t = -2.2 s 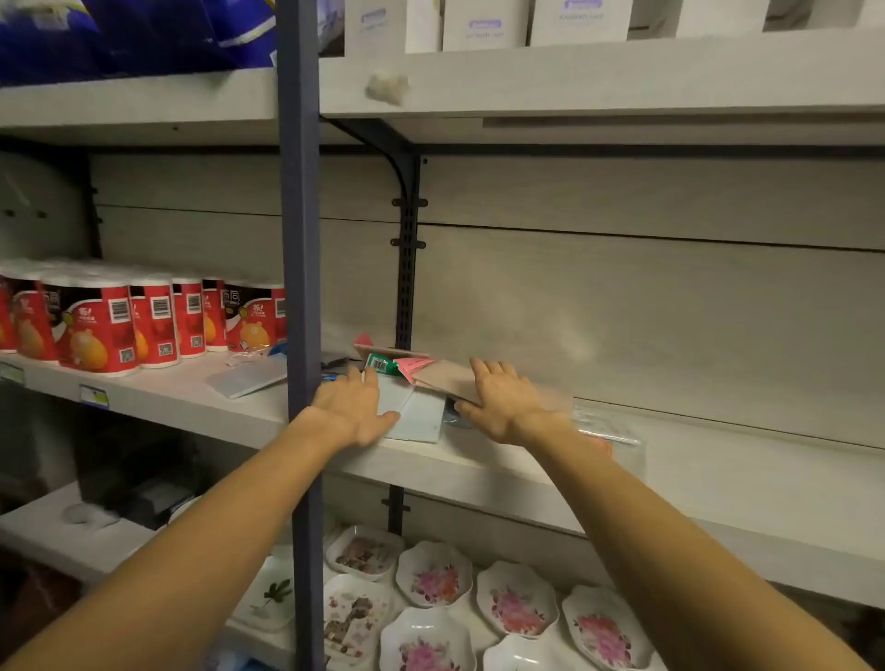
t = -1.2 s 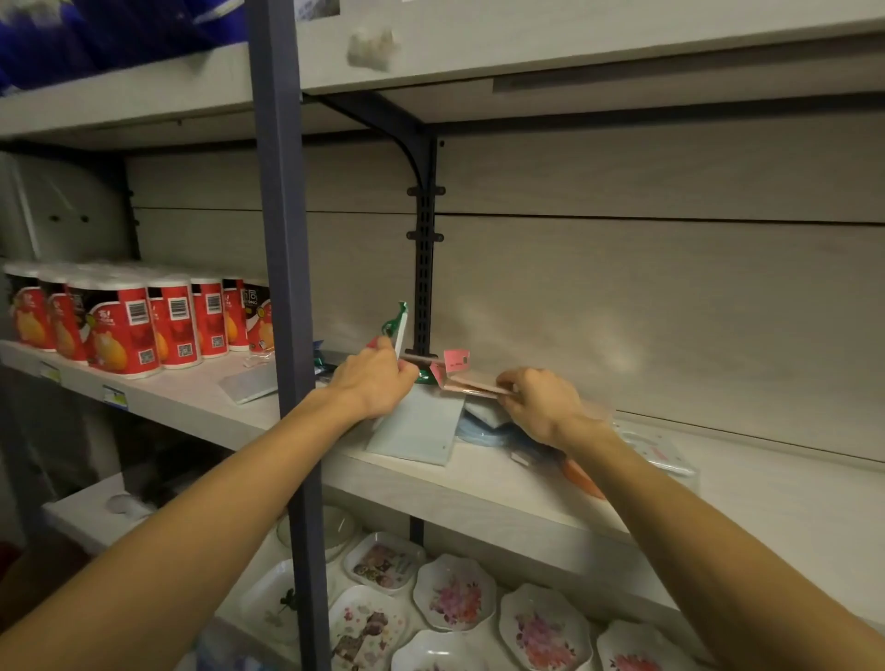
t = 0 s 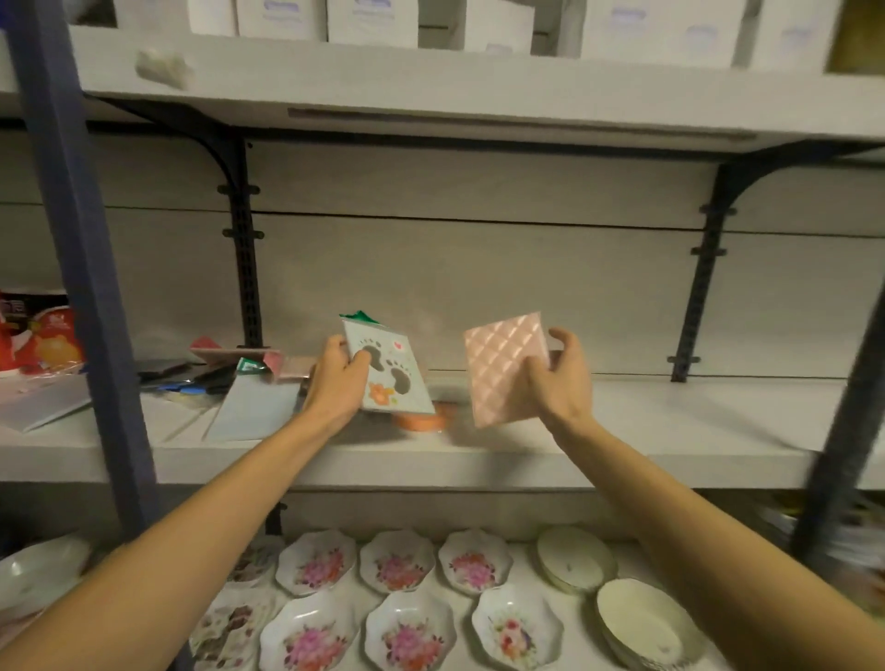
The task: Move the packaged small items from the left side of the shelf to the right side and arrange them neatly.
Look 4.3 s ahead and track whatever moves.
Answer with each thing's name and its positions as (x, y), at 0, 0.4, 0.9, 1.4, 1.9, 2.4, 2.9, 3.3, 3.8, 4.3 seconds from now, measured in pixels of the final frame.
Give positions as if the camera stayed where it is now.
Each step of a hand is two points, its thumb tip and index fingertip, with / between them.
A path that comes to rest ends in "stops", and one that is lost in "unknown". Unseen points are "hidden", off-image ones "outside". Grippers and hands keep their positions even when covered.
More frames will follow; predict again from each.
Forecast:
pale blue footprint-print packet with green tab: (386, 367) (610, 394) outside outside outside outside outside outside outside outside
pink quilted packet: (507, 369) (757, 383) outside outside outside outside outside outside outside outside
left hand: (360, 356)/(355, 344) (583, 374)/(564, 332) outside outside outside outside outside outside outside outside
right hand: (533, 358)/(549, 330) (778, 362)/(794, 333) outside outside outside outside outside outside outside outside

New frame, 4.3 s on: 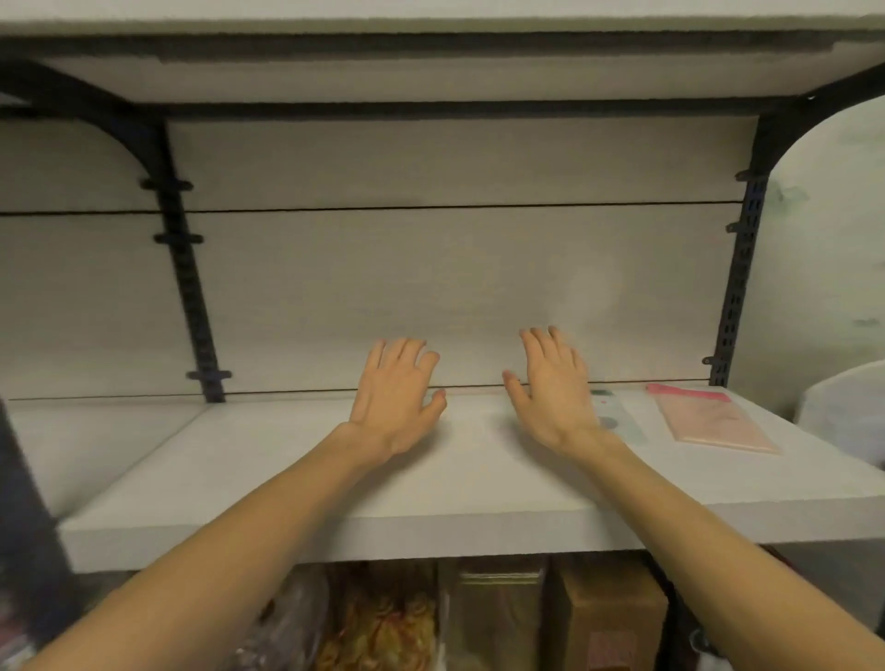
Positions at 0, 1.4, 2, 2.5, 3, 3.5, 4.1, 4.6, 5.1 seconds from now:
pale blue footprint-print packet with green tab: outside outside outside outside outside outside outside outside (227, 489)
pink quilted packet: outside outside outside outside outside outside outside outside (307, 606)
left hand: (443, 391)/(432, 365) outside outside outside outside outside outside outside (230, 460)/(243, 420)
right hand: (510, 370)/(525, 333) outside outside outside outside outside outside outside (336, 590)/(434, 590)

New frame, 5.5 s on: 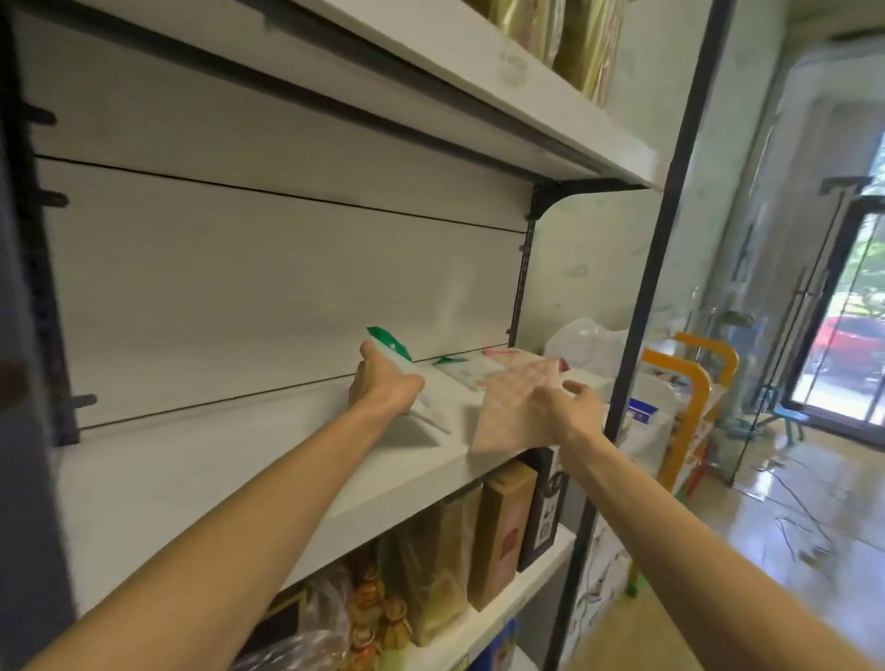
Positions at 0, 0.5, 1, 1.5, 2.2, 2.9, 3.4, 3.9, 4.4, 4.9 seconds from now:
pale blue footprint-print packet with green tab: (407, 380) (466, 367) (468, 370) (474, 372) stops
pink quilted packet: (517, 407) (531, 371) (524, 350) (517, 363) stops
left hand: (414, 384)/(380, 359) (466, 359)/(445, 325) (470, 359)/(453, 355) (484, 359)/(471, 361) (411, 359)/(381, 330) unknown
right hand: (541, 379)/(559, 381) (549, 355)/(562, 346) (539, 339)/(542, 326) (537, 357)/(528, 340) (451, 346)/(454, 312) unknown

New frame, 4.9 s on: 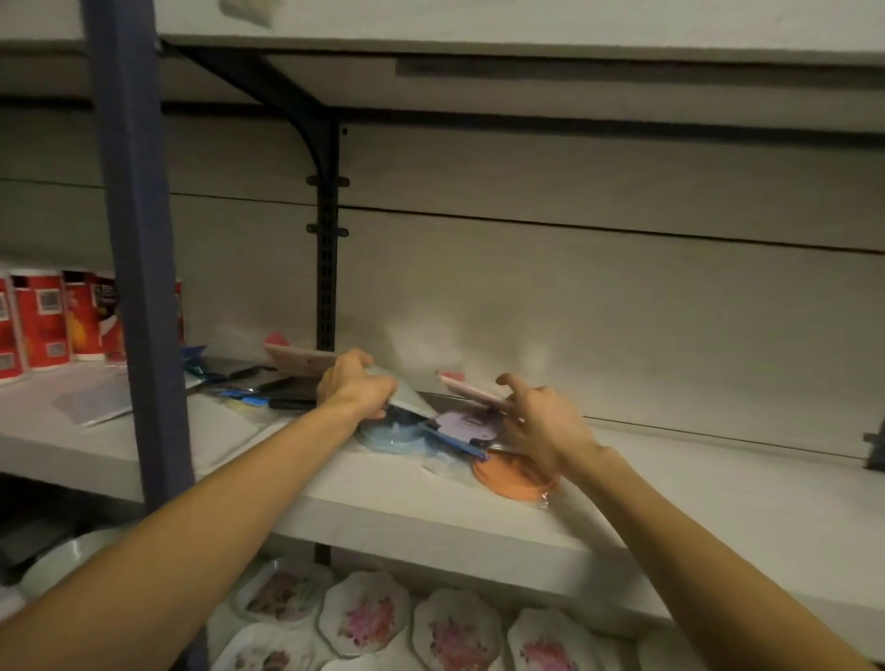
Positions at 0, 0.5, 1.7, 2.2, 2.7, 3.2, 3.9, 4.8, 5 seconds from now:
pale blue packet with green tab: (398, 393) (411, 366) outside outside outside outside outside outside outside
pink quilted packet: (477, 392) (524, 365) hidden outside outside outside outside outside outside
left hand: (394, 388)/(380, 368) (376, 367)/(392, 344) outside outside outside outside outside outside outside
right hand: (502, 414)/(497, 381) (551, 380)/(543, 365) unknown

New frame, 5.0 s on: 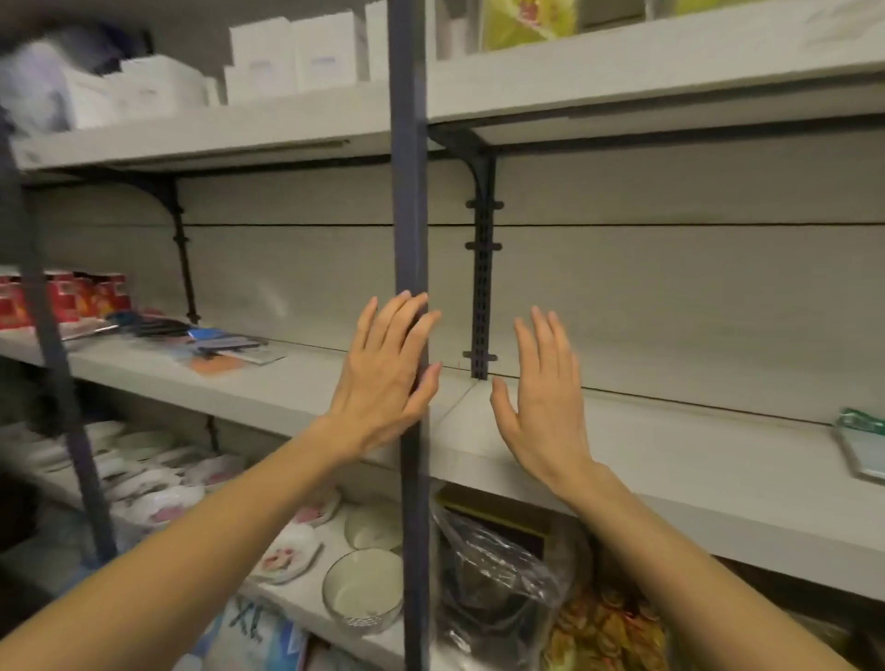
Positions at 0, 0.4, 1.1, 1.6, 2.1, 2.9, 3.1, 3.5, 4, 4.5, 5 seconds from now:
purple and black phone case with blue tab: (228, 343) (228, 343) (228, 343) (231, 336) (210, 305) (243, 299) (268, 301) (352, 352) (559, 423) (694, 410) (757, 432)
pale blue packet with green barcode tab: (257, 356) (257, 356) (257, 356) (257, 356) (245, 319) (298, 321) (301, 322) (400, 368) (711, 526) (879, 470) outside
left hand: (437, 363)/(432, 315) (212, 393)/(196, 359) (177, 350)/(172, 329) (230, 347)/(216, 345) (207, 307)/(198, 323) (255, 317)/(256, 309) (282, 331)/(277, 319) (359, 388)/(365, 356) (571, 449)/(567, 414) (694, 423)/(678, 395) (752, 442)/(744, 396)
right hand: (499, 377)/(522, 322) (284, 406)/(290, 354) (222, 348)/(245, 321) (235, 355)/(268, 343) (242, 320)/(256, 317) (300, 322)/(325, 325) (317, 324)/(332, 307) (420, 382)/(444, 361) (729, 549)/(831, 550) outside outside

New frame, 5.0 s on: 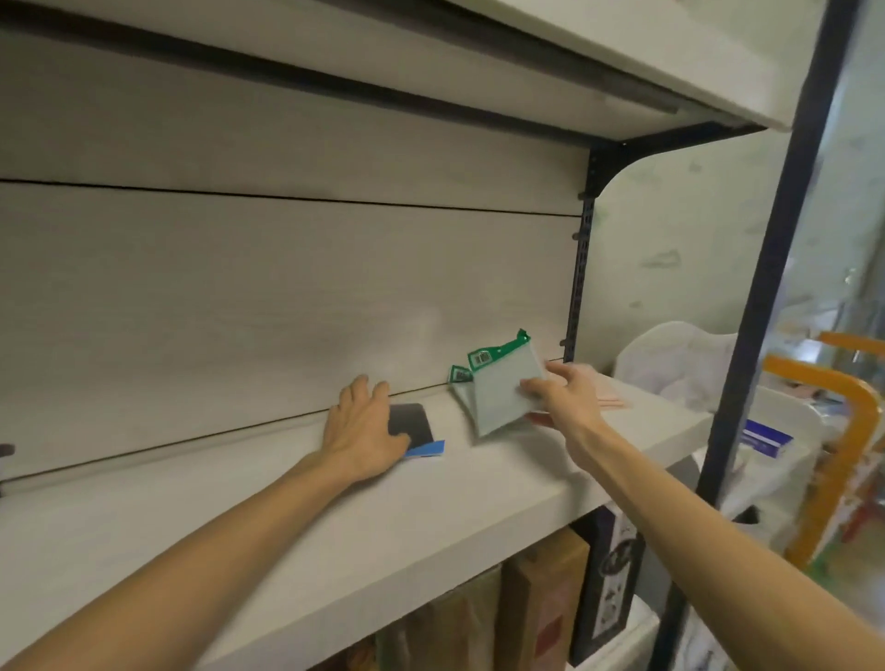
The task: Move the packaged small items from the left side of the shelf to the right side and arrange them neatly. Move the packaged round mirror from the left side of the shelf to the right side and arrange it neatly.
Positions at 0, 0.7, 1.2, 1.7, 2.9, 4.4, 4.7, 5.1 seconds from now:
pale blue packet with green barcode tab: (506, 386) (510, 393) (530, 413) hidden hidden hidden hidden hidden
left hand: (404, 435)/(386, 386) (436, 405)/(417, 393) (175, 488)/(152, 420) unknown
right hand: (524, 386)/(540, 369) (491, 389)/(489, 375) (280, 428)/(302, 361) unknown

